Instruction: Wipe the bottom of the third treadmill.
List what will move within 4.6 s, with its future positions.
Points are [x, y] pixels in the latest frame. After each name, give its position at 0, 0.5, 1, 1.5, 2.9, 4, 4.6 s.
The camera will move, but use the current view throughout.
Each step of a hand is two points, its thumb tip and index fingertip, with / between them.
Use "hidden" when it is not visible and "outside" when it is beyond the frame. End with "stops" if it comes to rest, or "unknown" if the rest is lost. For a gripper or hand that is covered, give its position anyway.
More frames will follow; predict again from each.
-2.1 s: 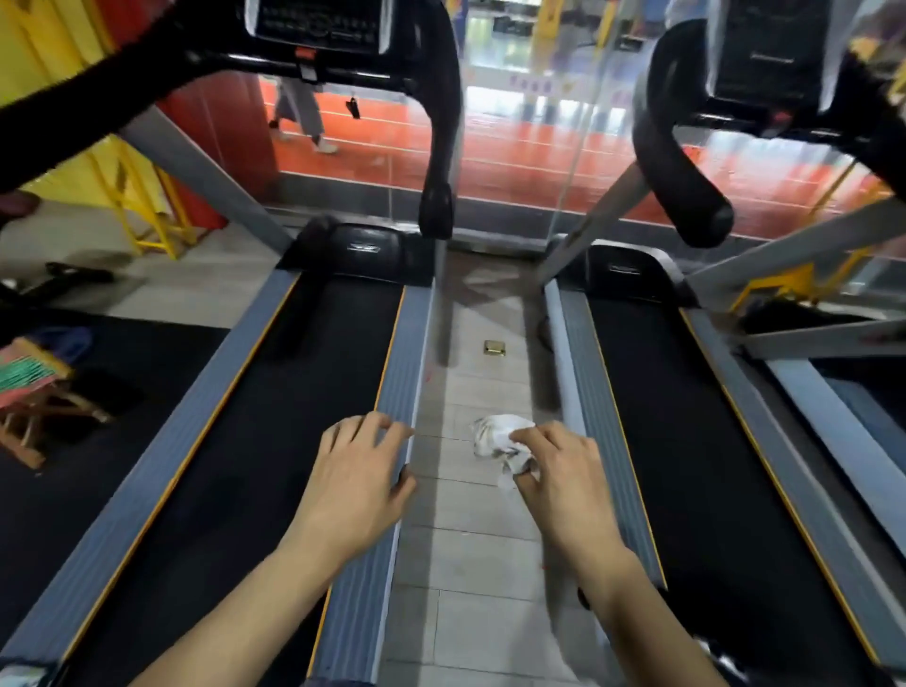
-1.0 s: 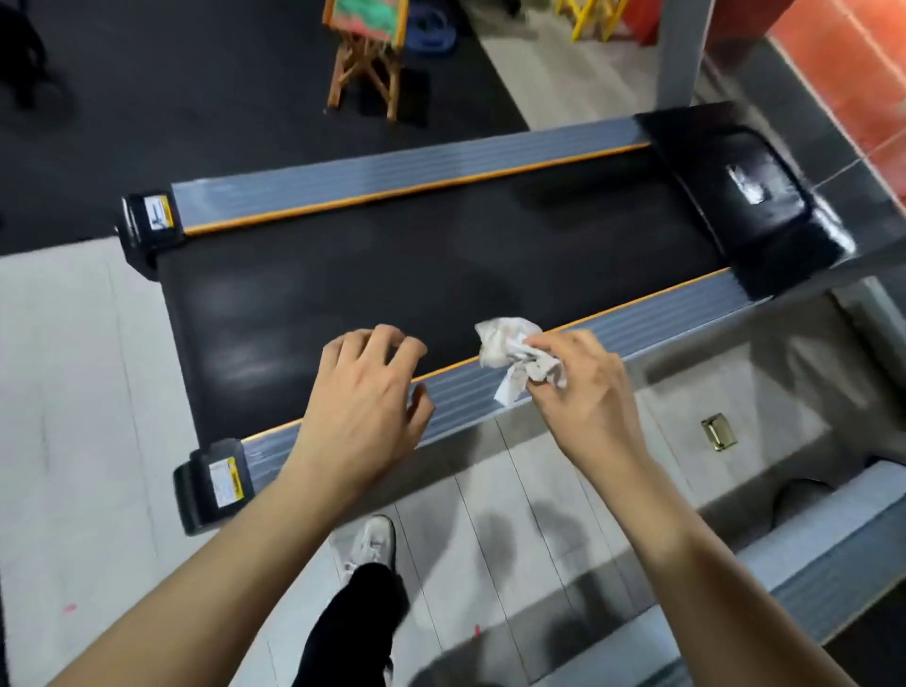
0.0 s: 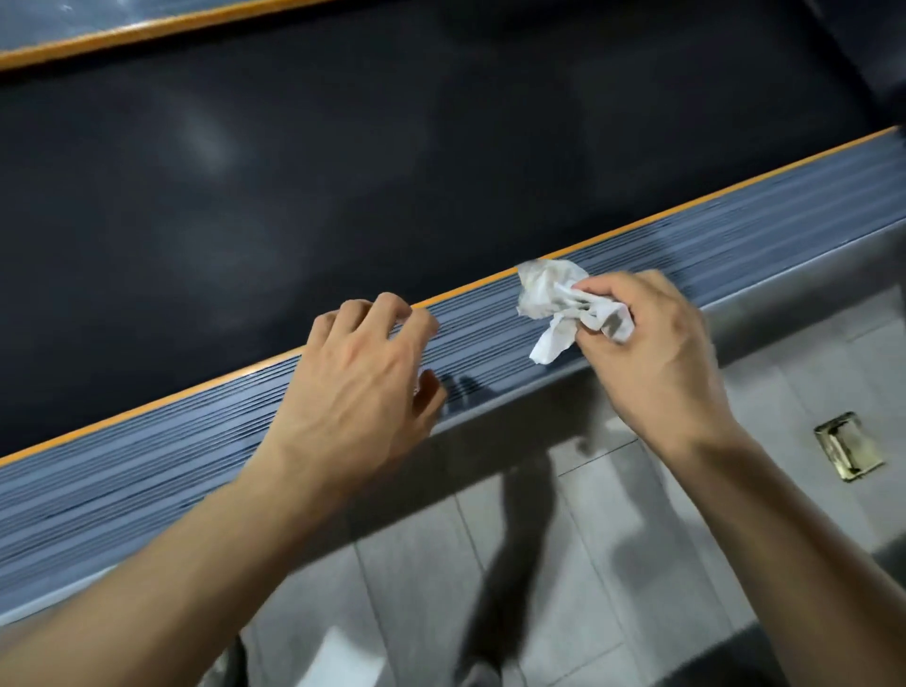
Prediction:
crumpled white wipe: [565, 305] [683, 228] [817, 190] outside [901, 143] outside [817, 164]
left hand: [435, 378]/[419, 341] [648, 262]/[614, 255] [802, 223]/[768, 218] [824, 228]/[806, 196] [813, 247]/[785, 204] [819, 245]/[789, 200] [798, 263]/[753, 216]
right hand: [581, 328]/[575, 291] [698, 245]/[694, 217] [834, 204]/[828, 174] outside outside/[882, 155] outside/[886, 164] [829, 178]/[802, 170]

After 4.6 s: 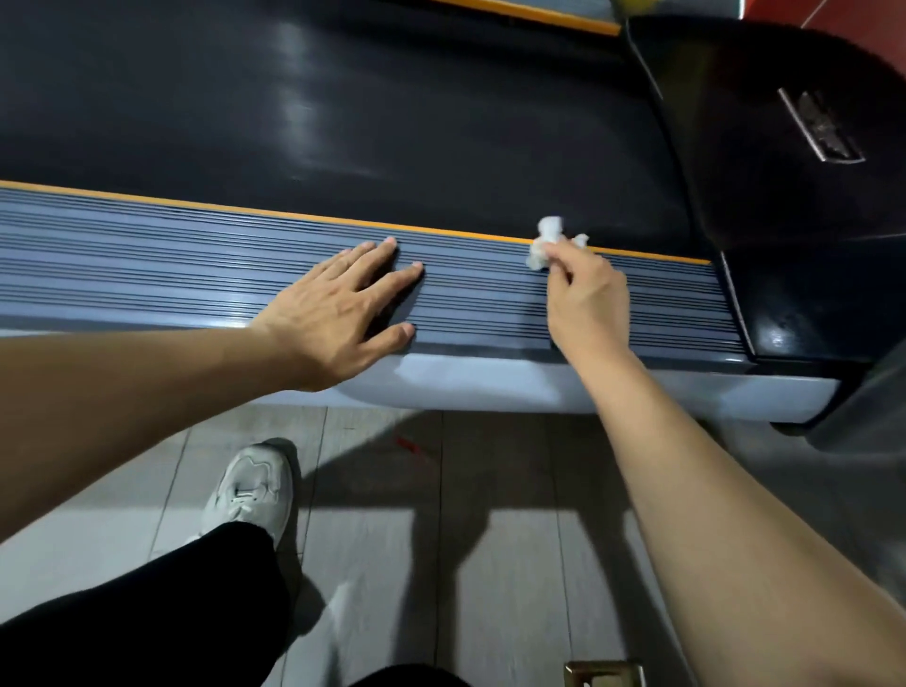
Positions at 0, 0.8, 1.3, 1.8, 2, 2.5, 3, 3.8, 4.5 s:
crumpled white wipe: [551, 242] [434, 238] [278, 283] [240, 286] [321, 214] [179, 252] [219, 212] [68, 281] [59, 234]
left hand: [411, 324]/[416, 257] [328, 322]/[330, 248] [213, 300]/[188, 230] [179, 300]/[173, 230] [173, 301]/[169, 232] [86, 296]/[79, 232] [95, 296]/[85, 234] [39, 304]/outside outside
right hand: [560, 263]/[538, 247] [432, 272]/[408, 272] [299, 321]/[248, 306] [286, 312]/[224, 285] [347, 246]/[310, 245] [209, 286]/[160, 280] [217, 206]/[218, 214] [102, 319]/[58, 302] [83, 263]/[58, 263]

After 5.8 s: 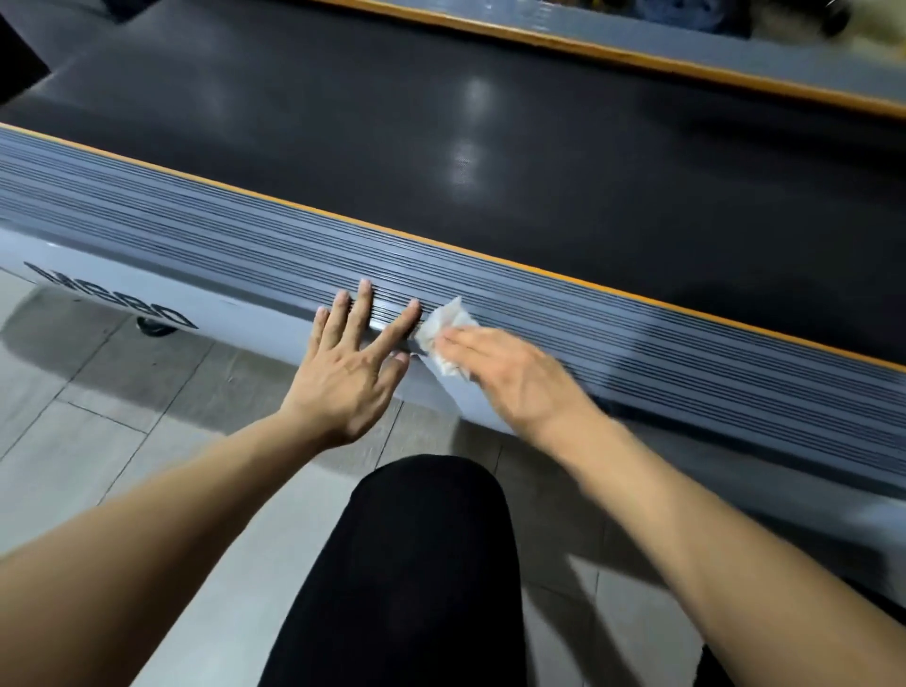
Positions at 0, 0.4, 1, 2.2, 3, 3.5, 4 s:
crumpled white wipe: [446, 334] [416, 319] [456, 257] [342, 217] [273, 263] [290, 210] [229, 257]
left hand: [402, 351]/[410, 297] [319, 326]/[307, 272] [254, 315]/[255, 260] [231, 309]/[231, 249] [221, 304]/[202, 250] [223, 302]/[199, 248] [168, 287]/[140, 237]
right hand: [467, 366]/[436, 346] [433, 357]/[401, 332] [445, 287]/[442, 279] [390, 218]/[347, 212] [267, 258]/[283, 253] [311, 225]/[299, 218] [268, 257]/[245, 253]

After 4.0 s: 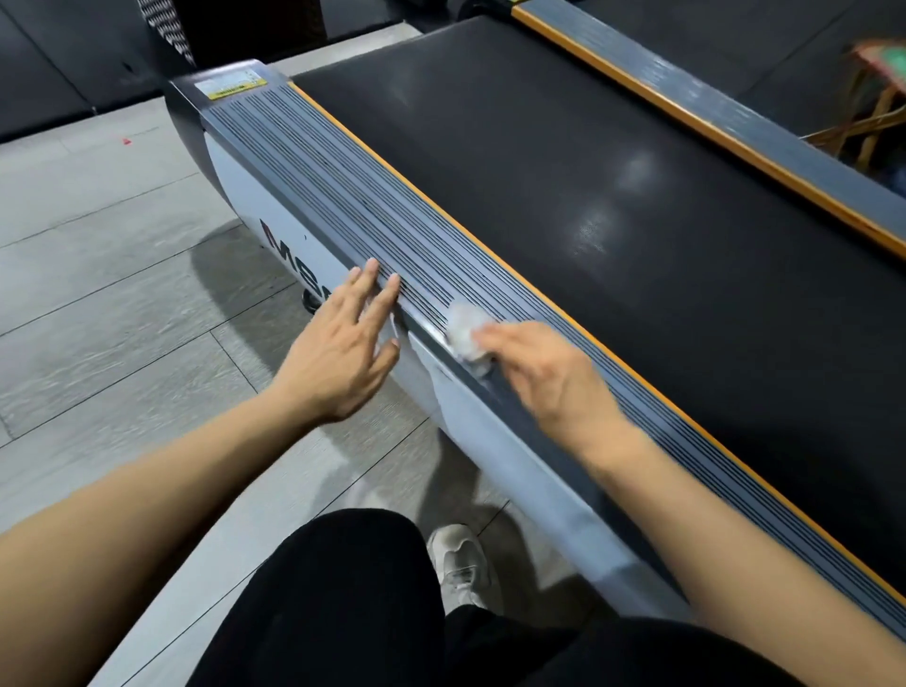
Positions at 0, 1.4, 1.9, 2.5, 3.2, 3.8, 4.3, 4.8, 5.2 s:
crumpled white wipe: [469, 333] [461, 232] [374, 273] [342, 232] [297, 217] [265, 195] [236, 144] [212, 122] [253, 84]
left hand: [401, 337]/[394, 271] [325, 309]/[345, 236] [396, 387]/[423, 336] [385, 362]/[408, 311] [335, 281]/[345, 254] [313, 263]/[327, 240] [297, 234]/[310, 204] [308, 203]/[308, 204] [309, 206]/[313, 202]
right hand: [508, 353]/[484, 333] [492, 259]/[472, 244] [403, 293]/[381, 285] [374, 251]/[353, 244] [345, 228]/[311, 224] [310, 196]/[278, 200] [280, 155]/[240, 149] [261, 132]/[215, 126] [296, 96]/[254, 83]

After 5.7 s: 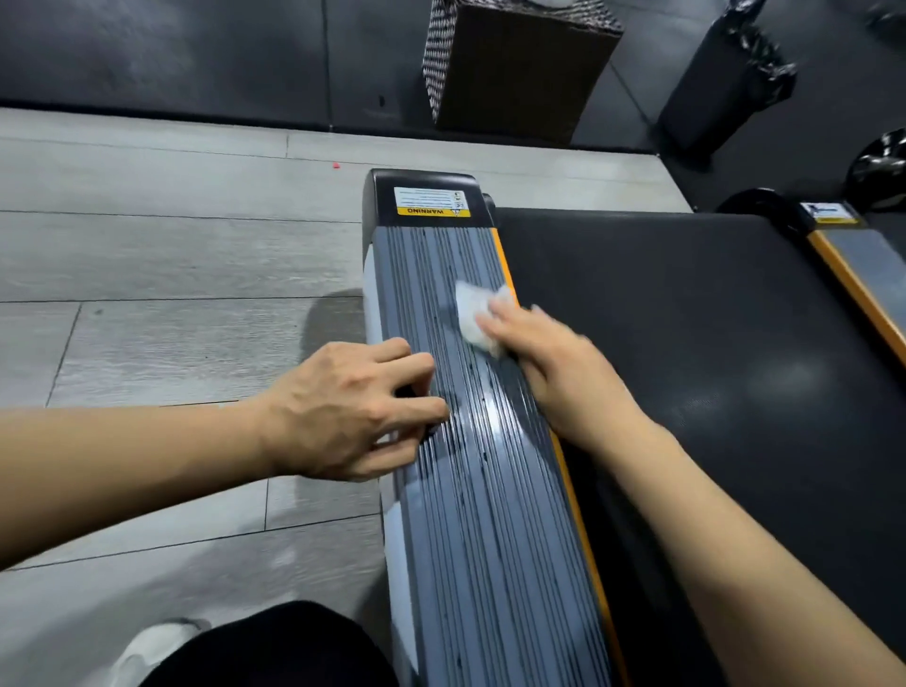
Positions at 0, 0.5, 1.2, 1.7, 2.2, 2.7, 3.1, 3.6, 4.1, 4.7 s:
crumpled white wipe: [481, 314] [512, 401] [445, 153] [389, 166] [395, 200] [469, 216] [473, 176] [375, 171] [400, 118] [389, 159]
left hand: [420, 428]/[428, 414] [405, 352]/[425, 329] [372, 243]/[388, 230] [356, 228]/[379, 231] [346, 227]/[390, 214] [387, 176]/[406, 203] [392, 198]/[414, 192] [388, 206]/[416, 191] [359, 84]/[369, 77] [388, 158]/[387, 150]
right hand: [523, 358]/[484, 320] [544, 463]/[512, 401] [467, 162]/[453, 148] [414, 182]/[402, 180] [433, 216]/[402, 209] [498, 235]/[472, 215] [491, 176]/[469, 167] [394, 166]/[372, 174] [404, 99]/[394, 108] [394, 126]/[382, 138]

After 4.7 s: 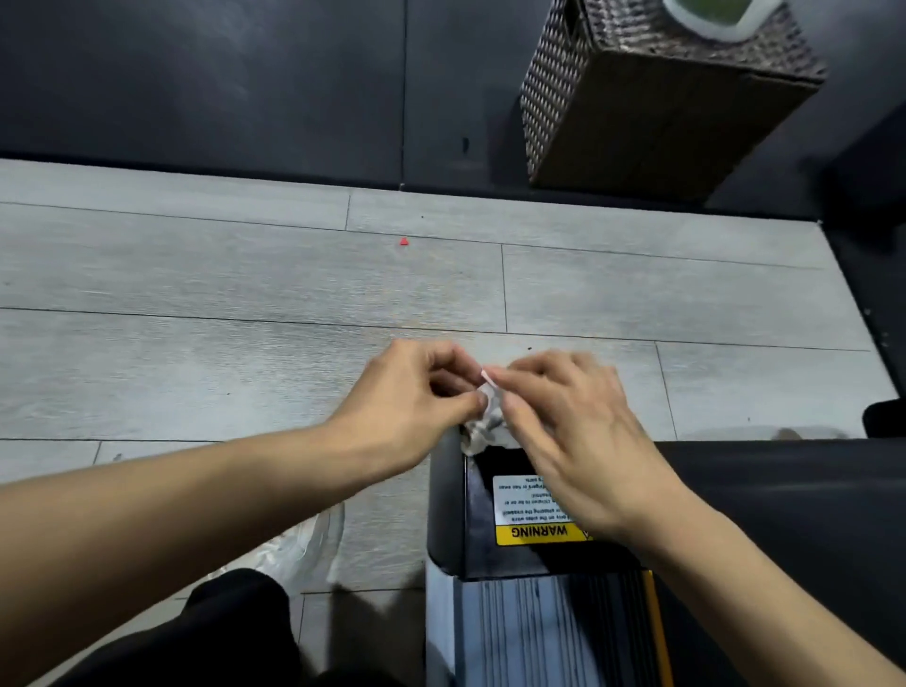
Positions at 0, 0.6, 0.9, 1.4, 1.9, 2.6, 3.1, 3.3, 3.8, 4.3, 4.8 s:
crumpled white wipe: [488, 416] [499, 407] [491, 370] [475, 374] [515, 378] [541, 373] [608, 468] [606, 494] [514, 430] [408, 401] [440, 403]
left hand: [485, 400]/[486, 388] [494, 418]/[504, 412] [494, 438]/[482, 421] [493, 478]/[496, 437] [493, 485]/[501, 435] [492, 507]/[500, 440] [525, 502]/[521, 432] [467, 530]/[518, 457] [477, 431]/[482, 383] [390, 387]/[394, 382] [442, 418]/[444, 423]
right hand: [506, 393]/[480, 371] [521, 407]/[485, 385] [510, 382]/[474, 373] [493, 369]/[452, 370] [538, 370]/[495, 371] [556, 369]/[524, 378] [613, 519]/[593, 464] [608, 545]/[588, 483] [512, 447]/[510, 383] [511, 455]/[495, 406] [511, 453]/[502, 408]

